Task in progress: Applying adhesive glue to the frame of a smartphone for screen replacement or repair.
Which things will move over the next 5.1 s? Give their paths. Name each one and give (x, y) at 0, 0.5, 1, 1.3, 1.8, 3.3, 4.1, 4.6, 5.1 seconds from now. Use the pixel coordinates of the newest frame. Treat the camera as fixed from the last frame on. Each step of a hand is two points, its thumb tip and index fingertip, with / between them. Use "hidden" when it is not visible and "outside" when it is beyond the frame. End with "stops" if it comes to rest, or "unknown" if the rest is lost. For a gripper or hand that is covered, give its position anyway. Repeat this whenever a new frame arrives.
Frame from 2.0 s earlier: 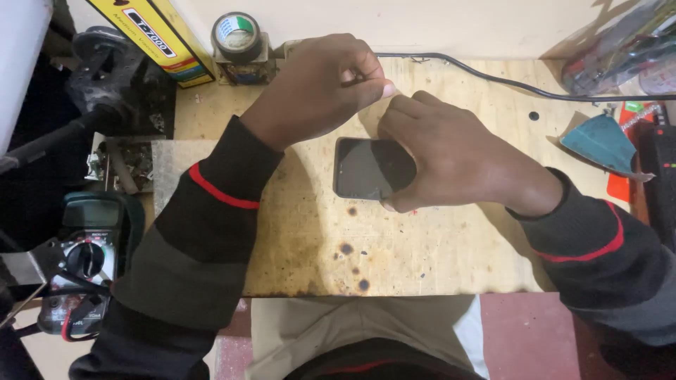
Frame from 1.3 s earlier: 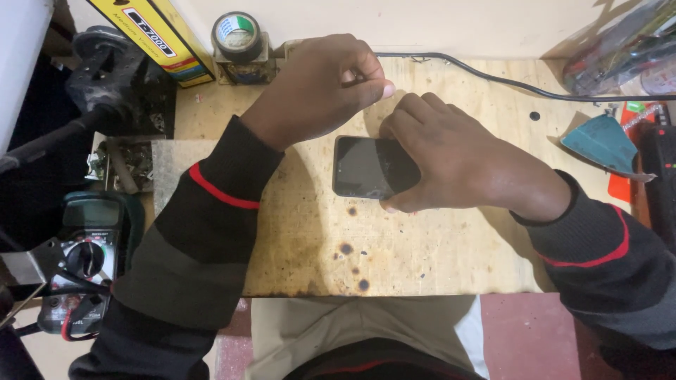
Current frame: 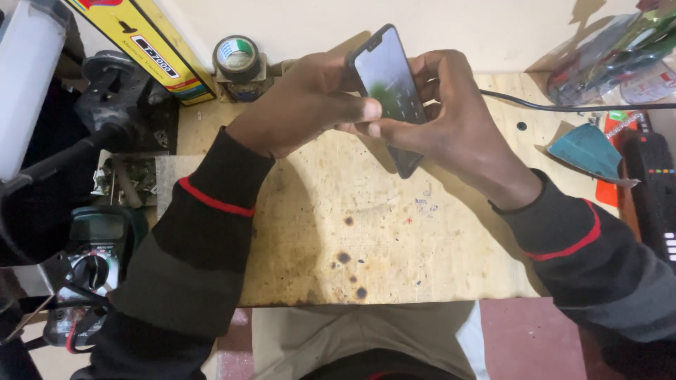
black smartphone with loose screen: (390, 100) (388, 90) (390, 96) (385, 101) (381, 80) (407, 87) (410, 88) (399, 98) (404, 101)
left hand: (381, 110)/(389, 105) (375, 86)/(385, 80) (381, 107)/(393, 39) (373, 130)/(381, 81) (386, 121)/(398, 31) (413, 133)/(430, 28) (423, 137)/(429, 28) (405, 144)/(418, 31) (410, 148)/(427, 38)
right hand: (368, 127)/(407, 78) (429, 52)/(420, 83) (372, 140)/(390, 67) (388, 155)/(387, 68) (376, 146)/(378, 57) (420, 121)/(432, 16) (426, 116)/(440, 23) (460, 76)/(452, 76) (462, 90)/(444, 92)

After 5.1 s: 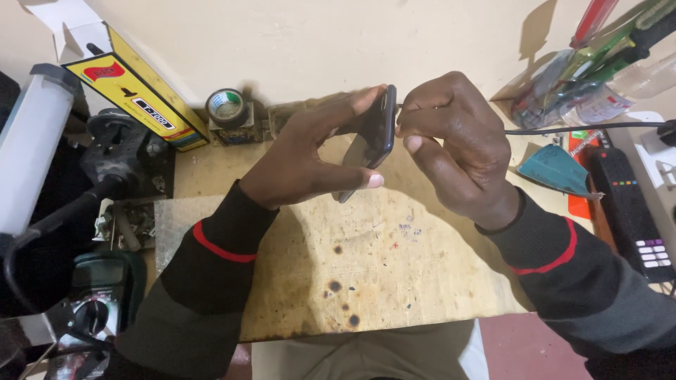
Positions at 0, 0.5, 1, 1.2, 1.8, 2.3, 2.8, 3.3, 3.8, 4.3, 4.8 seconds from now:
black smartphone with loose screen: (371, 140) (371, 141) (371, 139) (370, 138) (369, 138) (370, 138) (371, 135) (367, 133) (354, 126) (345, 114) (346, 116)
left hand: (380, 180)/(386, 87) (381, 181)/(386, 88) (381, 179)/(385, 88) (377, 177)/(380, 87) (381, 176)/(382, 87) (381, 177)/(381, 86) (378, 174)/(378, 86) (378, 169)/(386, 82) (366, 152)/(363, 70) (357, 137)/(346, 54) (360, 136)/(357, 69)
right hand: (415, 131)/(401, 133) (415, 131)/(400, 135) (415, 134)/(403, 134) (397, 144)/(400, 130) (405, 137)/(402, 141) (407, 137)/(403, 144) (403, 134)/(409, 115) (375, 151)/(387, 79) (375, 151)/(389, 76) (352, 173)/(352, 108) (354, 167)/(349, 119)

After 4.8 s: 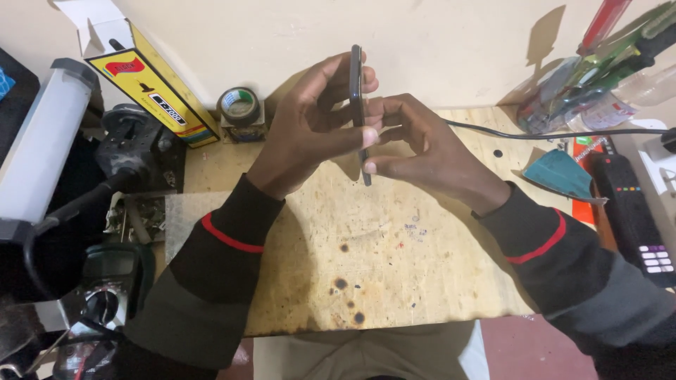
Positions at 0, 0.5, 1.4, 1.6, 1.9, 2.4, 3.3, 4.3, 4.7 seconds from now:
black smartphone with loose screen: (360, 114) (359, 112) (365, 115) (361, 115) (361, 113) (367, 122) (378, 157) (376, 168) (375, 168)
left hand: (375, 134)/(372, 69) (372, 129)/(369, 63) (376, 135)/(369, 57) (373, 135)/(367, 70) (366, 137)/(358, 58) (363, 154)/(355, 76) (349, 188)/(350, 149) (353, 203)/(336, 166) (350, 203)/(339, 162)
right hand: (366, 164)/(363, 118) (365, 169)/(370, 116) (369, 171)/(373, 123) (368, 168)/(367, 119) (371, 164)/(373, 117) (388, 164)/(385, 116) (393, 191)/(390, 136) (396, 194)/(384, 149) (396, 196)/(384, 152)

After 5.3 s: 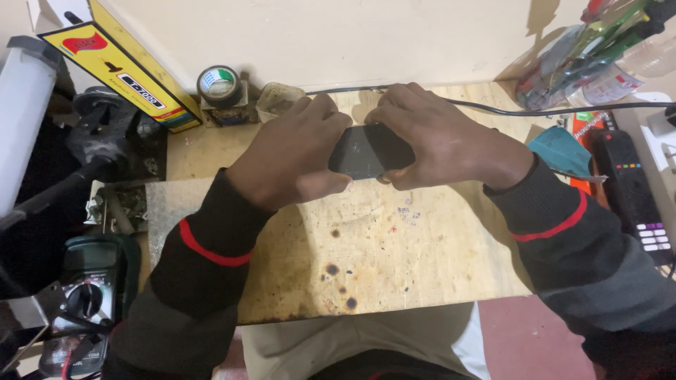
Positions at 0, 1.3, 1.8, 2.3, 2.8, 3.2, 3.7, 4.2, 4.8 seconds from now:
left hand: (348, 184)/(341, 145) (343, 185)/(334, 141) (338, 186)/(327, 147) (332, 187)/(320, 147) (330, 191)/(317, 147) (333, 193)/(321, 148) (340, 186)/(331, 145) (349, 179)/(333, 154) (344, 185)/(335, 155)
right hand: (387, 179)/(372, 132) (394, 164)/(369, 100) (426, 107)/(415, 96) (413, 116)/(404, 115) (412, 130)/(399, 126) (414, 107)/(401, 112) (405, 163)/(379, 115) (398, 170)/(367, 115) (395, 176)/(367, 122)

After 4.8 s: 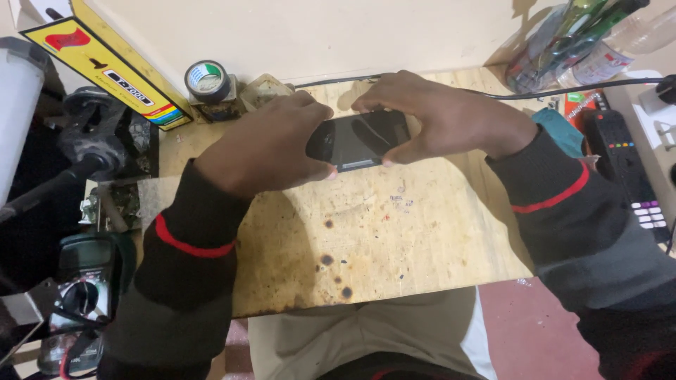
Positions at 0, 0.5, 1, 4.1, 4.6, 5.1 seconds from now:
black smartphone with loose screen: (354, 141) (353, 145) (354, 143) (344, 152) stops
left hand: (333, 174)/(324, 144) (324, 179)/(317, 137) (339, 182)/(325, 134) (211, 46)/(194, 60) (198, 41)/(209, 62) (183, 19)/(211, 61)
right hand: (385, 162)/(355, 110) (378, 172)/(349, 118) (380, 143)/(359, 89) unknown

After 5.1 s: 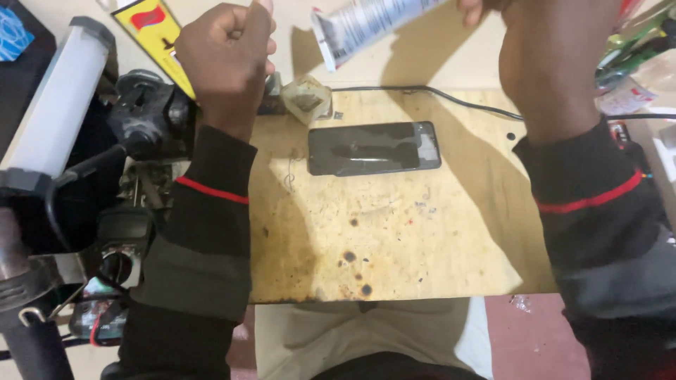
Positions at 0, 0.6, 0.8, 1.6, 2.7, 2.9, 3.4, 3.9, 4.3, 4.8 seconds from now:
silver and yellow glue tube: hidden (402, 51) (409, 54) (419, 57) (395, 45) (398, 40) (400, 74) (421, 81) (514, 40) (493, 56)
small black glue cap: hidden (480, 33) (483, 34) (492, 38) hidden hidden (507, 126) (507, 126) (507, 126) hidden
left hand: (260, 4)/(275, 46) (378, 73)/(381, 22) (385, 81)/(387, 30) (402, 79)/(394, 38) (385, 69)/(373, 29) (393, 66)/(375, 24) (383, 84)/(390, 48) (392, 84)/(399, 29) (399, 182)/(391, 115) (384, 179)/(379, 130)

